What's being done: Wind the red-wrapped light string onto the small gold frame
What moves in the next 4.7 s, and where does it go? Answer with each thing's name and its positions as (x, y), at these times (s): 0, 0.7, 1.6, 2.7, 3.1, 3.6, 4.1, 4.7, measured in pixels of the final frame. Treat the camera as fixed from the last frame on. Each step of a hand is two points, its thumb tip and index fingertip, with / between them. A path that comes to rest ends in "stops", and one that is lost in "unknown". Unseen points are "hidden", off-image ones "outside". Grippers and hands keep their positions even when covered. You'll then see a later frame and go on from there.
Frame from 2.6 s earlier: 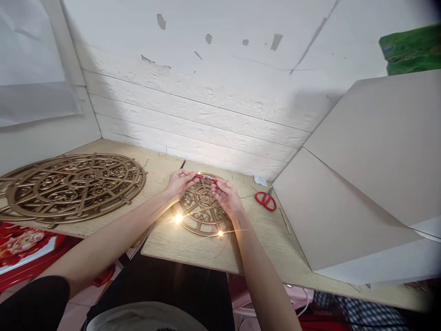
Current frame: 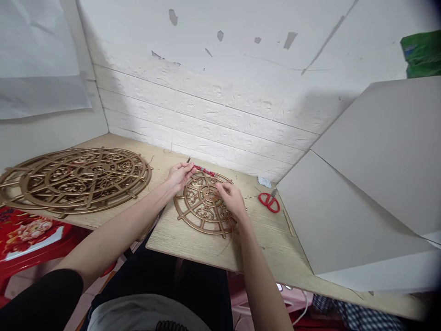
red-wrapped light string: (205, 171) (202, 167) (167, 158) (198, 187) (193, 175) (195, 182) (202, 200) (203, 198)
left hand: (194, 165)/(189, 165) (191, 160)/(188, 159) (166, 139)/(168, 137) (207, 174)/(209, 172) (196, 160)/(196, 158) (202, 167)/(202, 163) (211, 188)/(214, 182) (211, 188)/(212, 180)
right hand: (216, 185)/(213, 190) (216, 193)/(216, 191) (217, 187)/(217, 186) (221, 182)/(221, 182) (214, 187)/(214, 184) (217, 184)/(216, 181) (212, 186)/(213, 183) (212, 185)/(212, 184)

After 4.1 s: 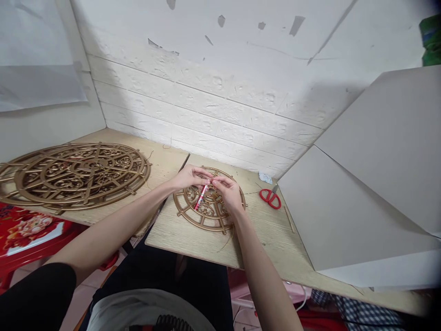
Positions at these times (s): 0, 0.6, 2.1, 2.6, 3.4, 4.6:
red-wrapped light string: (202, 196) (203, 194) (203, 196) (205, 182) stops
left hand: (211, 184)/(214, 178) (212, 185)/(212, 176) (211, 182)/(209, 179) (205, 170)/(198, 170) (206, 171)/(200, 170) (200, 170)/(197, 169)
right hand: (213, 182)/(213, 180) (212, 181)/(212, 180) (214, 180)/(212, 179) (218, 193)/(216, 190) (211, 192)/(211, 195) (213, 193)/(212, 184)

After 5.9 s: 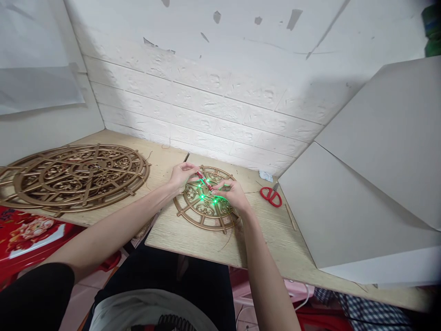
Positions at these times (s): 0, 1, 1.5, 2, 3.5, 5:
red-wrapped light string: (206, 183) (204, 177) (201, 173) (184, 168) (189, 171) (191, 182)
left hand: (201, 168)/(196, 169) (198, 167)/(194, 166) (196, 164)/(193, 161) (193, 155)/(192, 154) (201, 159)/(200, 158) (206, 171)/(208, 165)
right hand: (210, 193)/(213, 190) (223, 183)/(223, 183) (219, 188)/(216, 188) (220, 189)/(216, 187) (230, 188)/(228, 186) (255, 172)/(258, 171)

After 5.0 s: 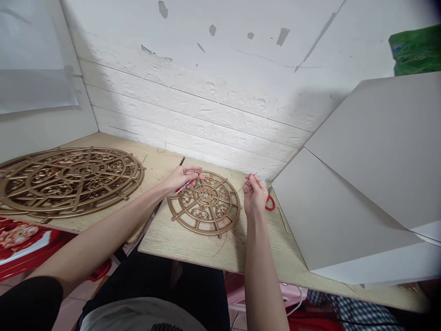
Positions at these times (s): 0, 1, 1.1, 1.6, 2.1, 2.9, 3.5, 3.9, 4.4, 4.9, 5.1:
red-wrapped light string: (186, 186) (198, 192) (198, 192) (198, 191) (193, 190) (196, 181) (194, 175) (196, 182) (200, 192) stops
left hand: (201, 175)/(204, 169) (209, 186)/(212, 176) (209, 185)/(213, 177) (210, 185)/(213, 178) (207, 178)/(211, 174) (205, 186)/(205, 187) (203, 176)/(206, 172) (201, 172)/(197, 163) (210, 188)/(212, 181) (211, 187)/(213, 176) (211, 187)/(214, 178)
right hand: (249, 176)/(251, 176) (211, 185)/(211, 183) (212, 184)/(211, 183) (212, 184)/(211, 183) (216, 182)/(215, 181) (209, 186)/(208, 187) (212, 184)/(212, 186) (222, 179)/(222, 178) (217, 181)/(216, 179) (215, 182)/(214, 183) (215, 183)/(214, 184)

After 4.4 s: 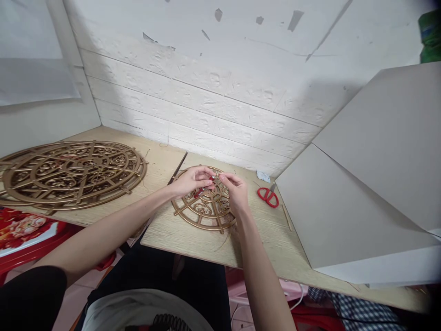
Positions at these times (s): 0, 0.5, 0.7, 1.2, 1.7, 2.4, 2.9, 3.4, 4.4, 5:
red-wrapped light string: (203, 188) (205, 189) (205, 189) (205, 190) (205, 191) (203, 185) (194, 175) stops
left hand: (213, 183)/(214, 177) (214, 182)/(216, 171) (214, 183)/(217, 173) (214, 182)/(216, 174) (214, 183)/(215, 175) (212, 176)/(209, 170) (197, 161)/(193, 157) (192, 162)/(187, 159) stops
right hand: (220, 176)/(219, 175) (218, 177)/(217, 178) (218, 178)/(216, 179) (217, 179)/(216, 178) (218, 179)/(217, 178) (222, 175)/(219, 173) (229, 177)/(226, 176) (210, 184)/(208, 183) (214, 190)/(215, 191) (240, 174)/(239, 168)

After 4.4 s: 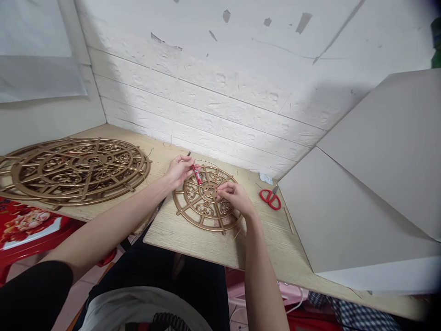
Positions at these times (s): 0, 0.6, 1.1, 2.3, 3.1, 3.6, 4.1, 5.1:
red-wrapped light string: (196, 175) (197, 175) (197, 176) (203, 175) (206, 177) (207, 180) (207, 180) (206, 176)
left hand: (195, 162)/(189, 158) (198, 161)/(190, 159) (197, 162)/(190, 159) (196, 166)/(193, 164) (198, 167)/(196, 166) (200, 169)/(197, 167) (203, 168)/(196, 167) (203, 166)/(197, 165)
right hand: (217, 191)/(218, 192) (244, 175)/(242, 169) (268, 173)/(267, 173) (211, 184)/(211, 185) (211, 186)/(211, 181) (211, 190)/(212, 185) (212, 192)/(213, 188) (211, 188)/(212, 184)

